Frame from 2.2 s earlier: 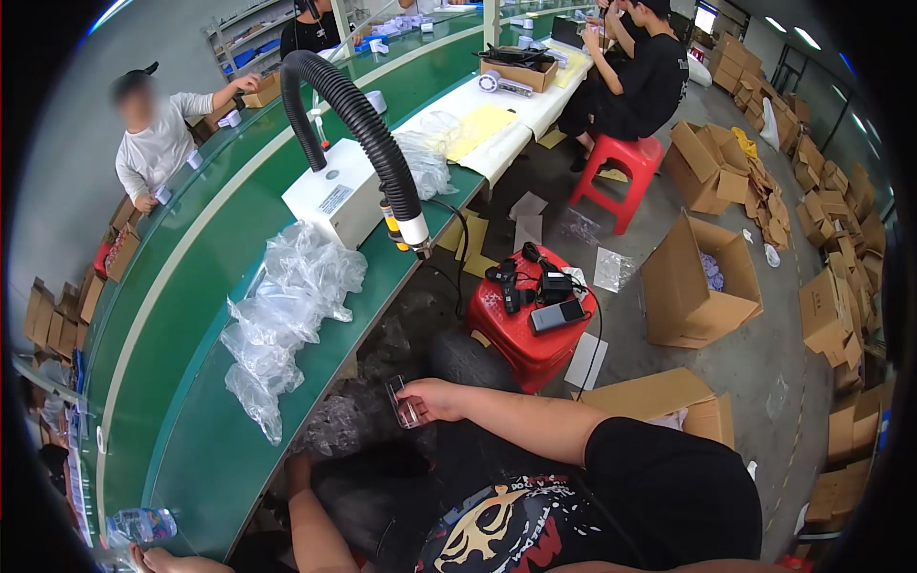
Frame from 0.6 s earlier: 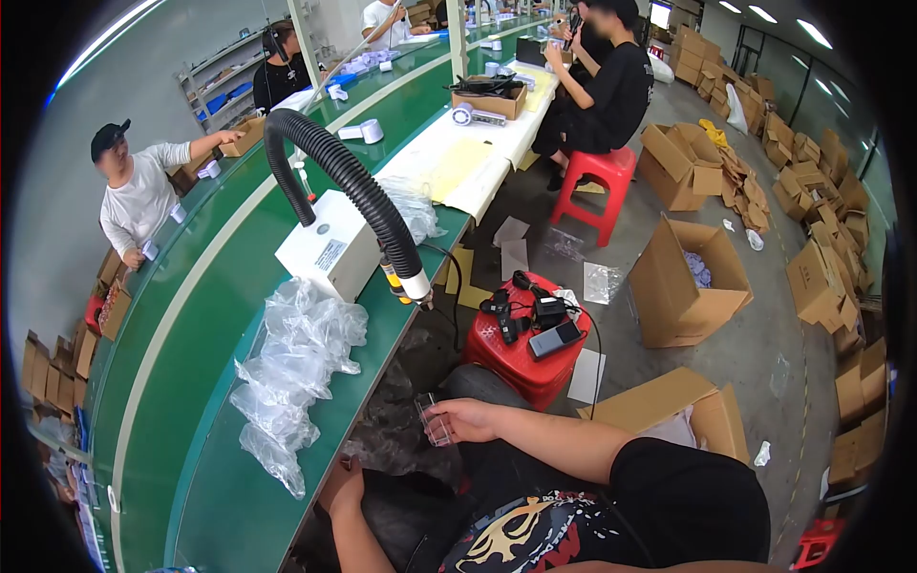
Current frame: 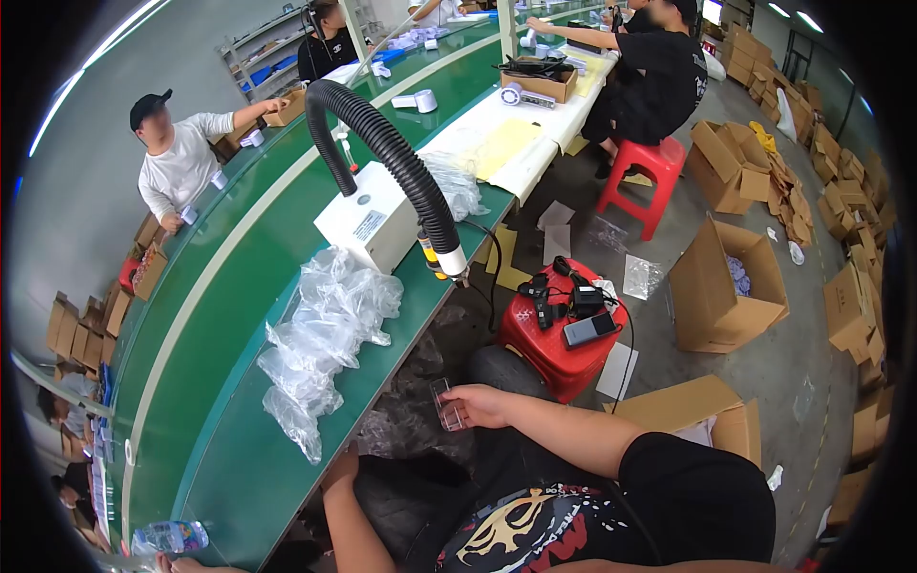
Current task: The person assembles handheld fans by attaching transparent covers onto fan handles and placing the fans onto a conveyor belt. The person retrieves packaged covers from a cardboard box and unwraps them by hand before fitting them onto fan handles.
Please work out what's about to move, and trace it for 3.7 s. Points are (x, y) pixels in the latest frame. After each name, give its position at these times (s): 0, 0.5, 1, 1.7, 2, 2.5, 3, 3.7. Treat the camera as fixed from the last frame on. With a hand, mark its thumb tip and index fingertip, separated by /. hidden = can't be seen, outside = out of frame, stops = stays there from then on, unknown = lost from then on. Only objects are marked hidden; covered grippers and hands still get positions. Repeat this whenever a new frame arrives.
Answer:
left hand: (352, 443)/(334, 433) (354, 435)/(332, 412) (345, 434)/(327, 416) (382, 406)/(371, 403) (353, 419)/(337, 404) (349, 444)/(319, 424) (341, 440)/(328, 432) (337, 442)/(325, 434)

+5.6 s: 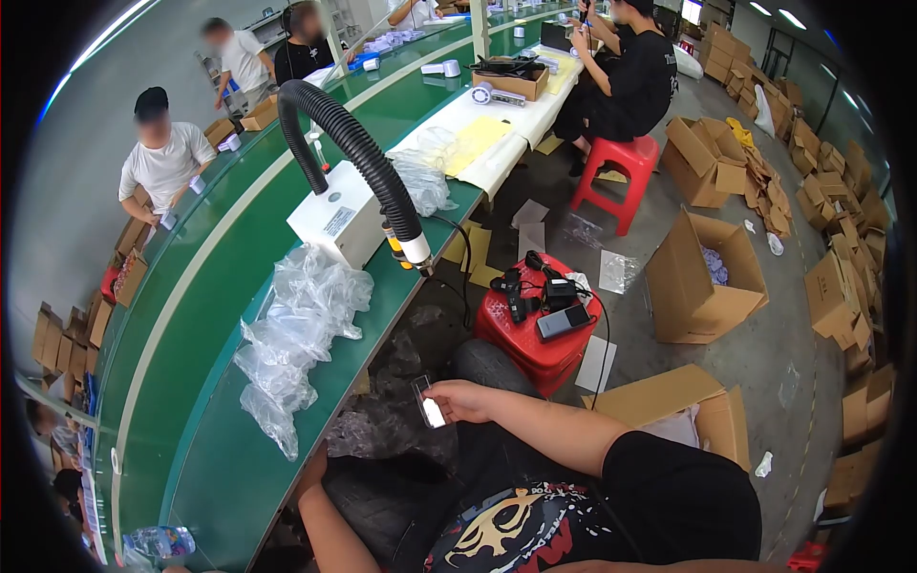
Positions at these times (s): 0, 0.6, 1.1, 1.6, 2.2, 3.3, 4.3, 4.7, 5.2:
left hand: (322, 440)/(303, 426) (322, 441)/(303, 425) (321, 439)/(302, 426) (317, 438)/(306, 434) (333, 443)/(304, 431) (334, 433)/(312, 412) (323, 443)/(313, 442) (322, 442)/(311, 440) (323, 438)/(309, 432)

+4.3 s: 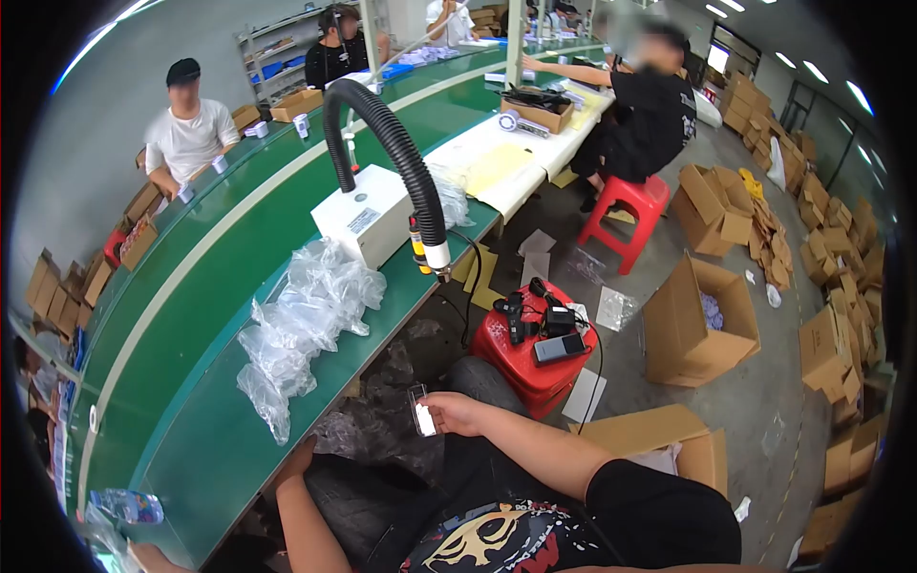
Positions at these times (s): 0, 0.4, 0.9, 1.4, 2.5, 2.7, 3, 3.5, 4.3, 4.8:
clear plastic handle cover: (421, 411) (421, 411) (420, 406) (423, 411) (427, 416) (429, 410) (425, 409) (428, 409) (427, 417) (403, 433)
left hand: (309, 436)/(299, 434) (309, 435)/(297, 431) (311, 430)/(298, 423) (309, 436)/(299, 434) (344, 414)/(330, 412) (339, 405)/(319, 395) (334, 397)/(312, 379) (345, 436)/(340, 429) (168, 499)/(147, 507) (206, 493)/(177, 499)
right hand: (420, 401)/(414, 407) (420, 400)/(412, 407) (420, 396)/(413, 403) (419, 400)/(413, 407) (426, 405)/(419, 412) (428, 401)/(421, 408) (424, 397)/(417, 403) (429, 396)/(420, 404) (425, 403)/(416, 410) (402, 421)/(395, 423)

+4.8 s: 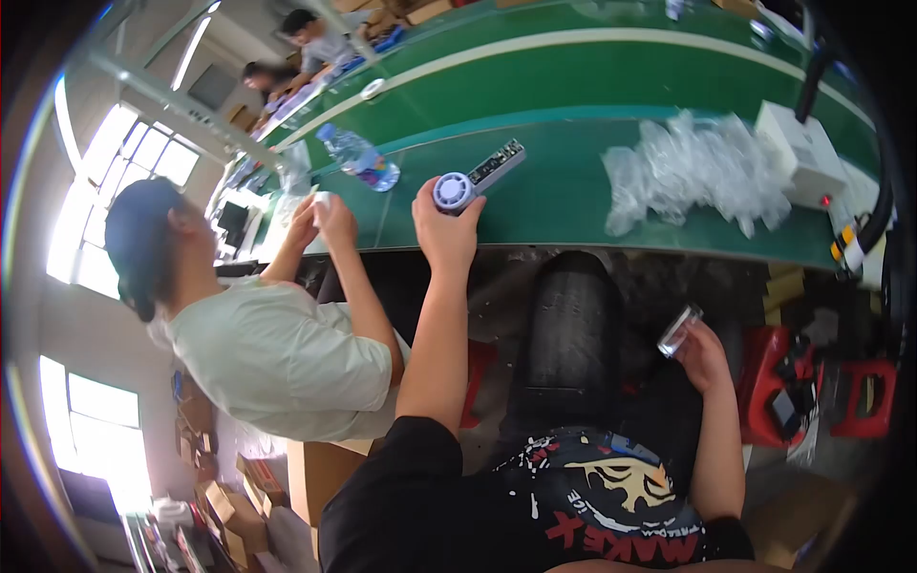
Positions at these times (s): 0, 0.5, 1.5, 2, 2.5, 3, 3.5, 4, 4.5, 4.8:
clear plastic handle cover: (679, 331) (757, 356) (740, 381) (735, 385) (742, 380) (731, 372) (733, 374) (702, 377) (674, 340) (640, 360)
lavender handheld fan: (476, 178) (666, 330) (680, 360) (705, 370) (720, 374) (722, 357) (726, 362) (697, 358) (668, 324) (620, 349)
left hand: (480, 202)/(440, 184) (612, 337)/(597, 291) (617, 352)/(596, 367) (637, 392)/(622, 400) (642, 391)/(630, 402) (647, 354)/(633, 330) (641, 354)/(614, 351) (661, 332)/(659, 312) (641, 313)/(636, 294) (603, 377)/(616, 346)
right hand: (690, 323)/(682, 317) (724, 372)/(740, 343) (720, 395)/(745, 379) (708, 392)/(737, 370) (689, 392)/(723, 362) (682, 394)/(705, 363) (686, 392)/(712, 374) (633, 410)/(619, 406) (651, 357)/(619, 367) (617, 414)/(632, 375)

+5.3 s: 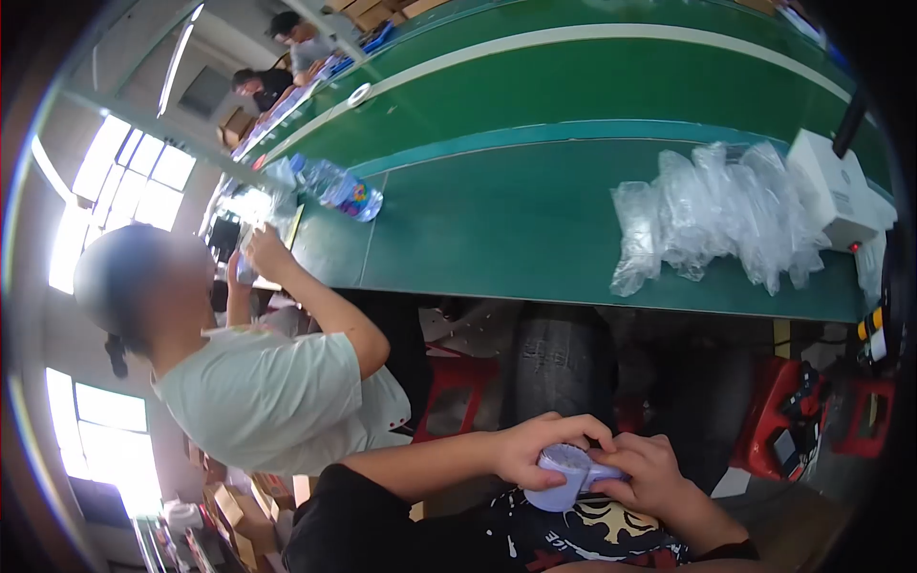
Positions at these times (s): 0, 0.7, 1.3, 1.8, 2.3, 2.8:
clear plastic handle cover: (608, 474) (595, 52) (667, 69) stops
lavender handheld fan: (573, 476) (591, 66) (676, 92) stops
small clear plastic bag: (635, 244) (635, 244) (635, 244) (637, 299) (616, 415) (664, 379)
clear plastic handle cover: hidden hidden (638, 286) (642, 321) (618, 442) (804, 383)
left hand: (563, 484)/(609, 430) (583, 67)/(558, 51) (654, 211)/(629, 194) (634, 251)/(619, 257) (619, 378)/(606, 386) (659, 372)/(664, 347)
right hand: (588, 496)/(592, 458) (679, 400)/(676, 394) (693, 389)/(688, 389) (666, 372)/(670, 344) (605, 478)/(612, 449) (817, 380)/(799, 361)

